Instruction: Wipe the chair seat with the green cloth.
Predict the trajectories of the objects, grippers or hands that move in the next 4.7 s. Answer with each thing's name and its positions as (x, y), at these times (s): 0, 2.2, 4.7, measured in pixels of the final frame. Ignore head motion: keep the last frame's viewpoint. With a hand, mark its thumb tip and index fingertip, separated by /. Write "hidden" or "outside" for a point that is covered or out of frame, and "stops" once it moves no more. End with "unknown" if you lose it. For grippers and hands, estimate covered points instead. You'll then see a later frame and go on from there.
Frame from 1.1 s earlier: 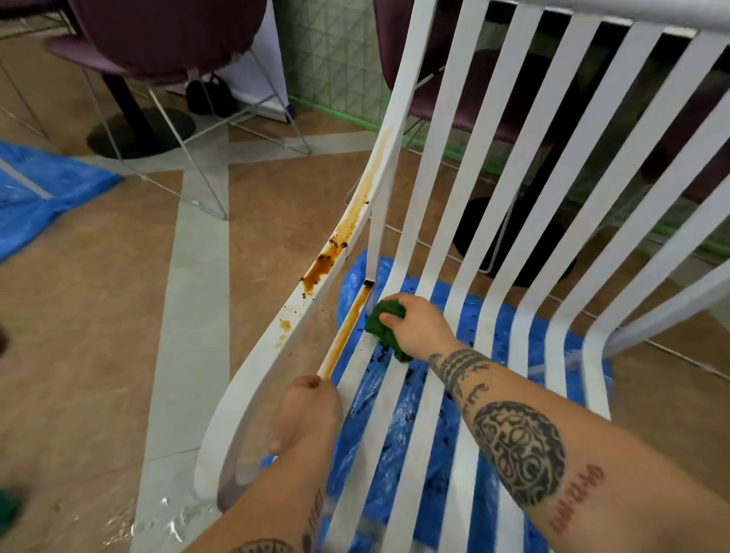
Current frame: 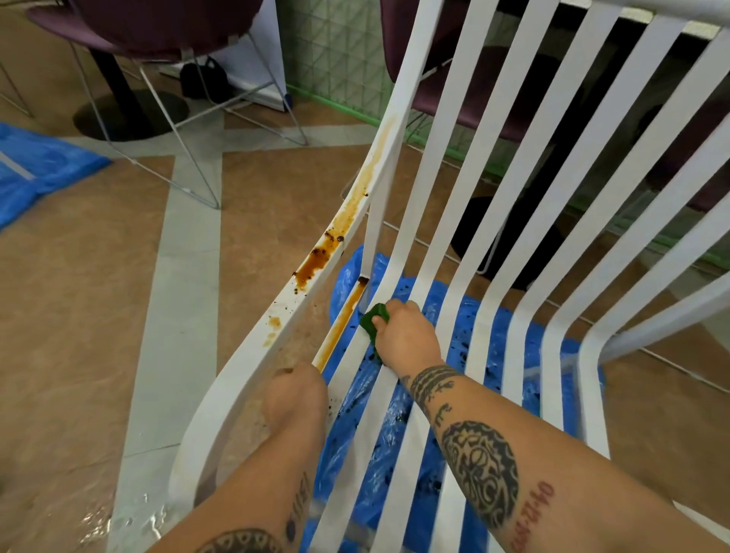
green cloth: (373, 322) (346, 411) (335, 522)
left hand: (296, 374)/(311, 384) (272, 383)/(276, 391) (290, 411)/(303, 414)
right hand: (378, 313)/(388, 313) (348, 407)/(350, 380) (340, 542)/(334, 502)

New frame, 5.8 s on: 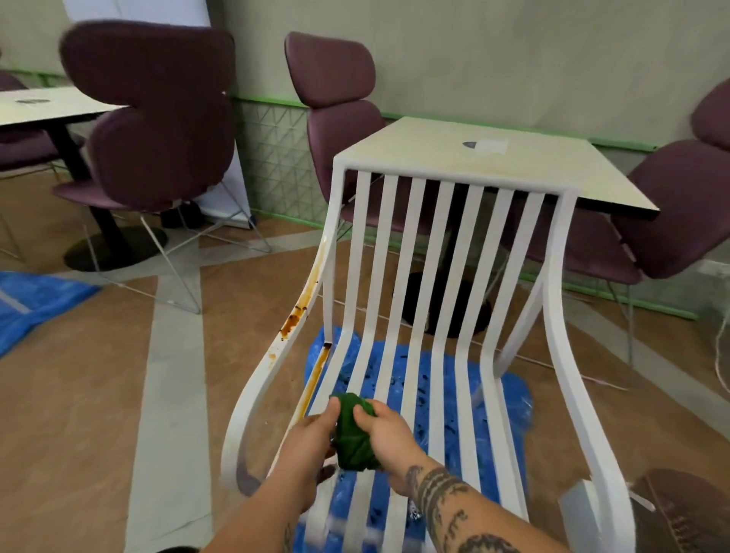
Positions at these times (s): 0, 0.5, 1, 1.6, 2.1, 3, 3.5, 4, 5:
green cloth: (355, 432) (379, 437) (420, 351) (451, 324) (422, 419) (450, 363) (460, 396) (441, 378) (428, 392)
left hand: (340, 399)/(339, 419) (349, 414)/(357, 415) (400, 331)/(403, 346) (392, 342)/(394, 299) (418, 355)/(470, 278) (414, 252)/(430, 274) (495, 314)/(438, 299) (431, 279)/(440, 299) (391, 314)/(392, 306)
right hand: (356, 410)/(347, 409) (384, 394)/(371, 406) (433, 309)/(423, 315) (513, 308)/(533, 269) (435, 359)/(425, 327) (491, 304)/(517, 328) (516, 292)/(513, 300) (512, 321)/(499, 352) (467, 376)/(453, 377)

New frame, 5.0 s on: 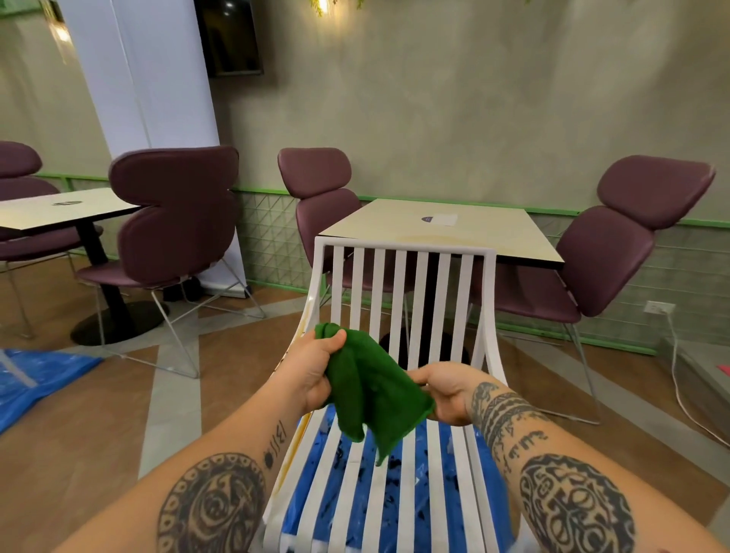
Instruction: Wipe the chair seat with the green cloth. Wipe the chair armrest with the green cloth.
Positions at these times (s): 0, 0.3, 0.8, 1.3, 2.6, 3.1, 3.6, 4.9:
green cloth: (373, 390) (375, 374) (362, 388) (375, 383) (362, 389) (372, 413) (344, 380) (313, 317)
left hand: (345, 338)/(347, 334) (335, 334)/(342, 335) (321, 347)/(314, 345) (329, 354)/(324, 329) (327, 356)/(318, 361) (349, 336)/(368, 369) (347, 356)/(350, 349) (276, 330)/(283, 337)
right hand: (397, 376)/(392, 382) (433, 328)/(434, 327) (437, 346)/(430, 342) (443, 338)/(437, 323) (418, 358)/(417, 367) (374, 327)/(353, 359) (356, 345)/(340, 353) (309, 299)/(304, 298)

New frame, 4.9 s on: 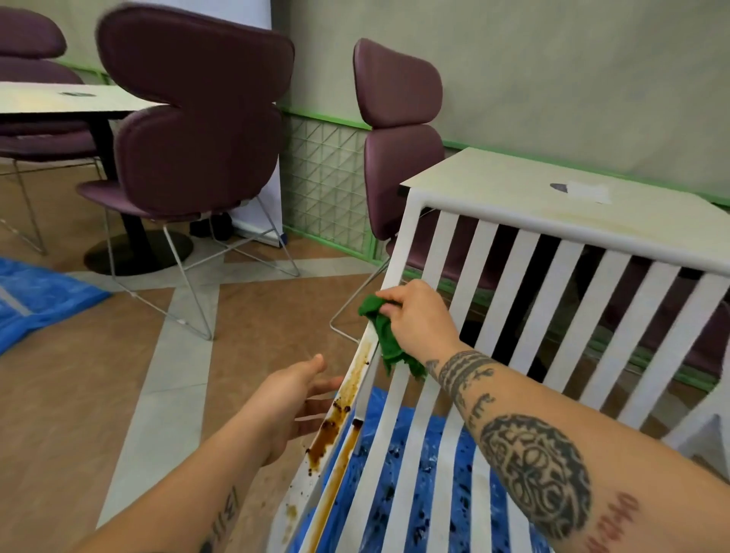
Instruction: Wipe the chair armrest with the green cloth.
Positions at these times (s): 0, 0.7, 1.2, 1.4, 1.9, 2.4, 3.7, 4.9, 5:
green cloth: (387, 335) (374, 378) (365, 413) (374, 437) (365, 439) (393, 448) (253, 463) (298, 427) (323, 404)
left hand: (320, 355)/(330, 364) (305, 397)/(313, 400) (302, 469)/(313, 465) (301, 470)/(309, 464) (293, 483)/(296, 489) (280, 474)/(290, 474) (243, 408)/(246, 371) (301, 361)/(295, 373) (339, 360)/(335, 357)
right hand: (385, 301)/(376, 295) (372, 343)/(359, 339) (359, 371)/(352, 363) (351, 390)/(349, 392) (355, 397)/(343, 391) (397, 394)/(395, 384) (345, 389)/(323, 384) (355, 362)/(368, 373) (359, 371)/(367, 376)

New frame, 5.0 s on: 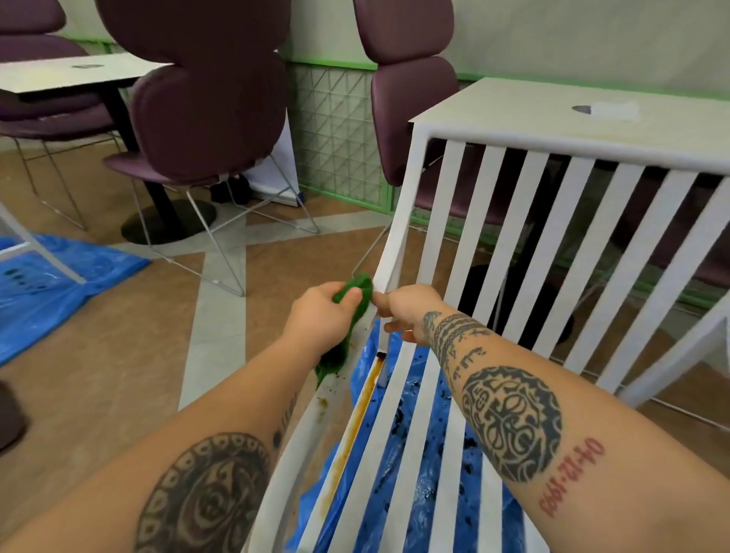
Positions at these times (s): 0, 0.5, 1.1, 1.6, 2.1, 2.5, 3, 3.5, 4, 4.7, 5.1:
green cloth: (344, 325) (364, 347) (296, 364) (380, 341) (306, 410) (299, 450) (320, 375) (369, 288) (320, 378) (359, 353) (401, 296)
left hand: (355, 285)/(352, 286) (347, 349)/(365, 333) (310, 310)/(310, 308) (298, 373)/(299, 365) (271, 434)/(288, 427) (262, 386)/(294, 413) (267, 351)/(297, 400) (325, 377)/(333, 369) (281, 355)/(302, 364) (284, 274)/(328, 288) (362, 296)/(367, 294)
right hand: (376, 299)/(383, 305) (375, 292)/(386, 309) (356, 304)/(346, 317) (366, 302)/(377, 277) (328, 412)/(306, 392) (320, 431)/(300, 414) (326, 379)/(324, 362) (371, 288)/(373, 274) (327, 377)/(318, 366) (360, 324)/(355, 313) (403, 259)/(397, 252)

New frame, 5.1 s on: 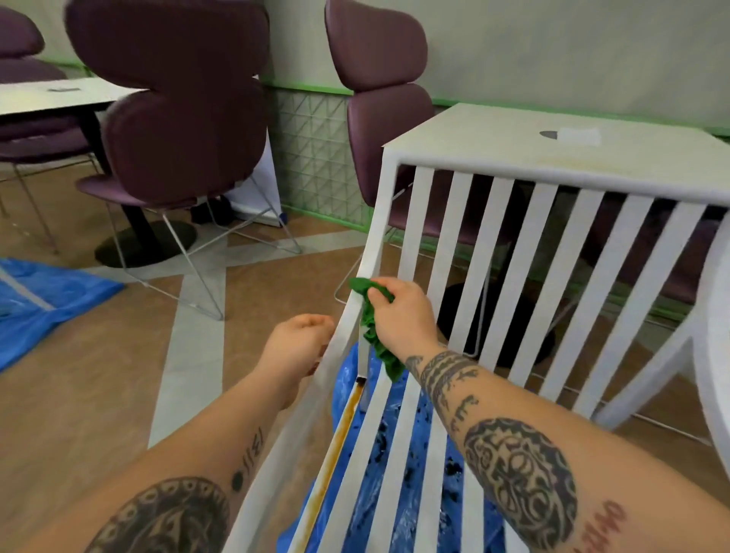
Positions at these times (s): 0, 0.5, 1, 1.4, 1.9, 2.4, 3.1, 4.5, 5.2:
green cloth: (373, 323) (363, 252) (318, 372) (291, 474) outside outside outside (542, 531) (283, 302)
left hand: (331, 324)/(338, 322) (333, 346)/(335, 325) (291, 379)/(302, 371) (269, 443)/(269, 445) outside (241, 537)/(262, 514) (569, 476)/(527, 471) (478, 440)/(406, 415) (258, 270)/(261, 258)
right hand: (373, 285)/(369, 277) (365, 258)/(362, 248) (324, 364)/(316, 361) (284, 444)/(276, 430) outside outside/(286, 547) unknown

